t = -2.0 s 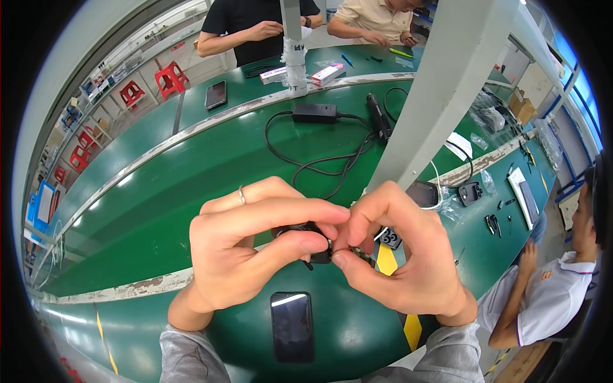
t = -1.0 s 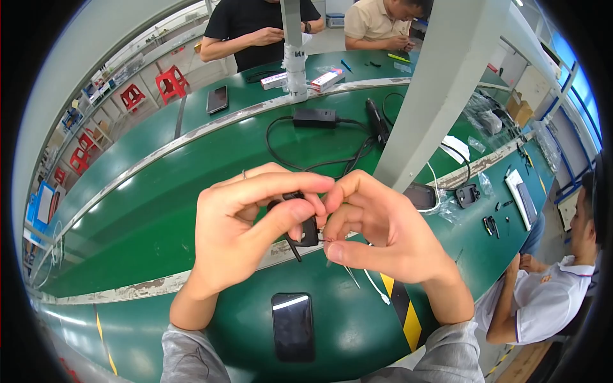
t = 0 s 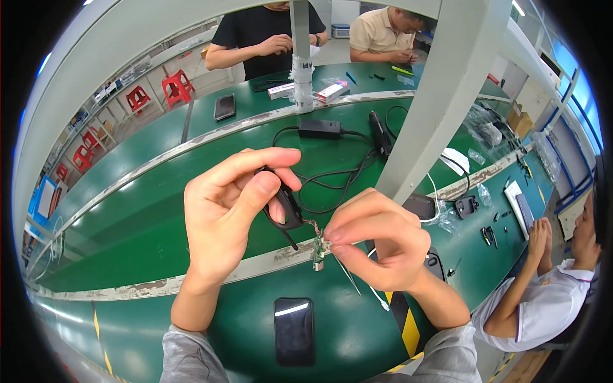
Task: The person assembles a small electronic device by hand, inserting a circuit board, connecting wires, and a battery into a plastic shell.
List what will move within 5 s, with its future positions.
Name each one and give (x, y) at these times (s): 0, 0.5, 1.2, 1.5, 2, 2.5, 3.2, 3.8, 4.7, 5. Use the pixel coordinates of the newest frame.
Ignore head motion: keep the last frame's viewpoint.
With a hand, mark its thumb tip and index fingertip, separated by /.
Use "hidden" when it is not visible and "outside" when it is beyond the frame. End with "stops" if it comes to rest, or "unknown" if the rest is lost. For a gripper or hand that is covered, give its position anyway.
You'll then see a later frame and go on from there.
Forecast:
black plastic earpiece shell: (285, 204) (285, 203) (314, 226) (318, 230) (319, 237) (333, 247) (333, 262) (343, 276) (333, 287) (334, 286)
small green circuit board with wired battery: (319, 251) (325, 247) (351, 223) (351, 229) (343, 235) (344, 243) (342, 258) (347, 271) (342, 283) (343, 281)
left hand: (273, 172)/(289, 151) (270, 171)/(288, 150) (323, 240)/(318, 200) (325, 246)/(324, 220) (329, 249)/(322, 228) (331, 252)/(329, 234) (331, 272)/(313, 258) (339, 283)/(322, 273) (330, 295)/(318, 281) (330, 293)/(322, 280)
right hand: (334, 247)/(340, 236) (328, 250)/(330, 240) (352, 232)/(358, 212) (349, 238)/(360, 219) (341, 244)/(356, 230) (343, 248)/(352, 237) (343, 264)/(353, 257) (352, 263)/(360, 263) (345, 273)/(353, 275) (342, 277)/(350, 281)

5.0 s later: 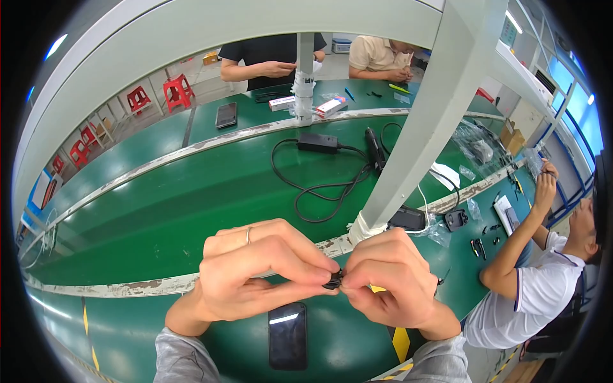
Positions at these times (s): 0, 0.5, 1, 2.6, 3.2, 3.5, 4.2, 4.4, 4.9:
black plastic earpiece shell: (333, 281) (330, 287) (317, 244) (317, 244) (331, 262) (330, 266) (326, 270) stops
small green circuit board with wired battery: (341, 277) (339, 283) (358, 272) (339, 254) (340, 261) (339, 264) (338, 270) stops
left hand: (329, 288)/(323, 274) (325, 296)/(319, 280) (319, 258)/(320, 226) (330, 258)/(319, 235) (330, 269)/(317, 253) (329, 271)/(324, 255) (326, 277)/(320, 259) (327, 282)/(322, 263) (329, 281)/(318, 265)
right hand: (339, 275)/(348, 275) (332, 287)/(345, 280) (368, 255)/(363, 248) (345, 257)/(358, 247) (344, 264)/(350, 256) (344, 268)/(347, 260) (348, 271)/(349, 264) stops

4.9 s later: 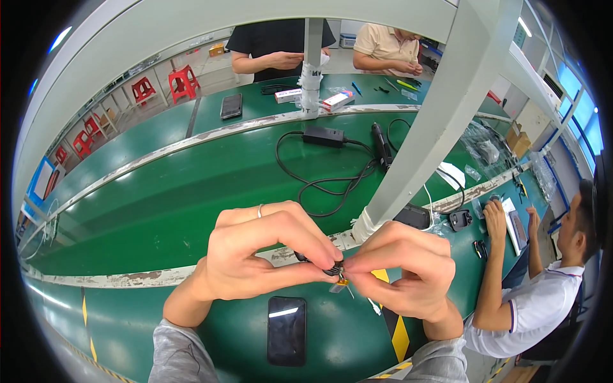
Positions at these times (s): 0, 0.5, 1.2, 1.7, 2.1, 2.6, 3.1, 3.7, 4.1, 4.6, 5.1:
black plastic earpiece shell: (331, 268) (331, 273) (321, 247) (325, 238) (317, 231) (327, 237) (323, 238) (309, 237) (312, 235) (323, 227) (336, 253)
small green circuit board with wired battery: (342, 271) (339, 275) (335, 251) (354, 240) (362, 237) (359, 241) (366, 243) (363, 240) (367, 238) (361, 229) (340, 250)
left hand: (332, 278)/(322, 261) (325, 280)/(313, 267) (329, 266)/(307, 234) (332, 252)/(301, 220) (329, 241)/(295, 214) (335, 249)/(302, 219) (333, 249)/(301, 220) (315, 248)/(291, 217) (319, 247)/(294, 217) (333, 240)/(308, 208) (333, 256)/(323, 244)
right hand: (353, 269)/(354, 265) (351, 273)/(353, 269) (354, 262)/(360, 253) (363, 257)/(370, 252) (365, 250)/(374, 246) (365, 254)/(372, 251) (374, 254)/(379, 252) (376, 251)/(380, 248) (385, 251)/(389, 248) (385, 244)/(389, 240) (344, 242)/(347, 239)

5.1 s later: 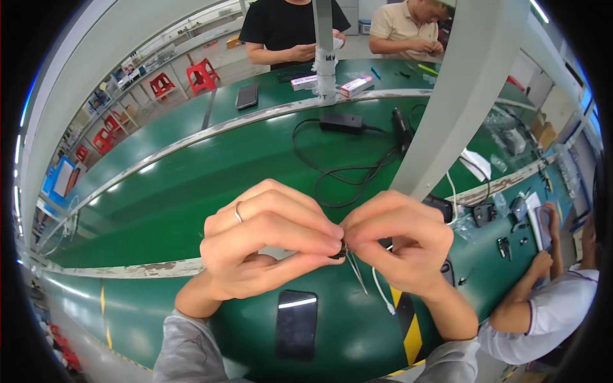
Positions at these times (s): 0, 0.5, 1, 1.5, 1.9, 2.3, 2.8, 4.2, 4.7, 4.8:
black plastic earpiece shell: (338, 252) (335, 265) (336, 271) (339, 271) (344, 265) (340, 259) (335, 250) (320, 235) (328, 232) (328, 233)
small green circuit board with wired battery: (345, 247) (346, 261) (348, 268) (352, 270) (357, 261) (356, 259) (349, 258) (352, 233) (352, 238) (349, 243)
left hand: (337, 254)/(322, 242) (340, 268)/(324, 250) (340, 278)/(324, 260) (344, 276)/(335, 255) (345, 267)/(342, 247) (345, 266)/(333, 246) (347, 267)/(337, 237) (331, 259)/(324, 223) (338, 254)/(332, 219) (340, 255)/(333, 222)
right hand: (351, 239)/(353, 236) (353, 257)/(357, 252) (355, 264)/(360, 260) (362, 268)/(365, 263) (363, 261)/(366, 256) (366, 261)/(366, 256) (368, 264)/(364, 255) (365, 251)/(364, 220) (364, 253)/(366, 233) (360, 253)/(367, 237)

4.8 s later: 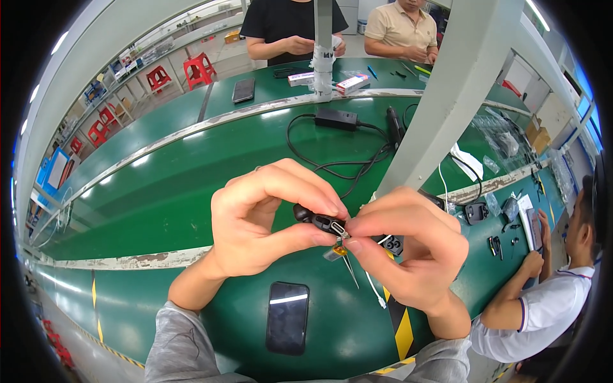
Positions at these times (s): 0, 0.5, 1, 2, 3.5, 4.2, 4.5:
black plastic earpiece shell: (319, 220) (325, 242) (322, 260) (318, 266) (336, 257) (342, 264) (339, 264)
small green circuit board with wired battery: (340, 231) (338, 245) (337, 259) (333, 265) hidden hidden hidden
left hand: (330, 243)/(324, 208) (326, 255)/(324, 231) (326, 271)/(314, 246) (321, 272)/(318, 250) (340, 273)/(325, 253) (339, 267)/(333, 249) (337, 268)/(332, 248)
right hand: (350, 242)/(357, 225) (351, 244)/(353, 237) (349, 254)/(351, 248) (345, 260)/(347, 255) (356, 242)/(363, 235) (353, 250)/(359, 241) (354, 256)/(357, 248)

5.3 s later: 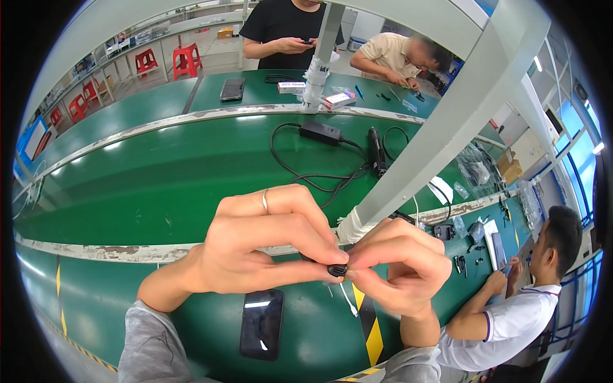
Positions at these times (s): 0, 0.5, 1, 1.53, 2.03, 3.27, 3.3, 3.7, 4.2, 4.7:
black plastic earpiece shell: (336, 270) (335, 275) (336, 266) (341, 253) (332, 248) (329, 247) (324, 249) (315, 259) (314, 257) (335, 252)
small green circuit board with wired battery: hidden hidden (351, 276) (349, 263) (332, 256) (324, 256) (319, 258) (313, 274) (313, 271) (338, 260)
left hand: (331, 277)/(335, 257) (329, 285)/(333, 267) (333, 289)/(342, 262) (335, 282)/(350, 253) (321, 265)/(334, 244) (324, 244)/(337, 231) (326, 248)/(342, 228) (303, 254)/(324, 251) (296, 254)/(331, 239) (322, 264)/(348, 215)
right hand: (348, 267)/(355, 259) (346, 276)/(352, 268) (342, 296)/(360, 268) (340, 279)/(356, 258) (333, 277)/(353, 254) (311, 288)/(331, 259) (311, 290)/(330, 263) (300, 289)/(327, 271) (306, 284)/(325, 266) (318, 270)/(344, 245)

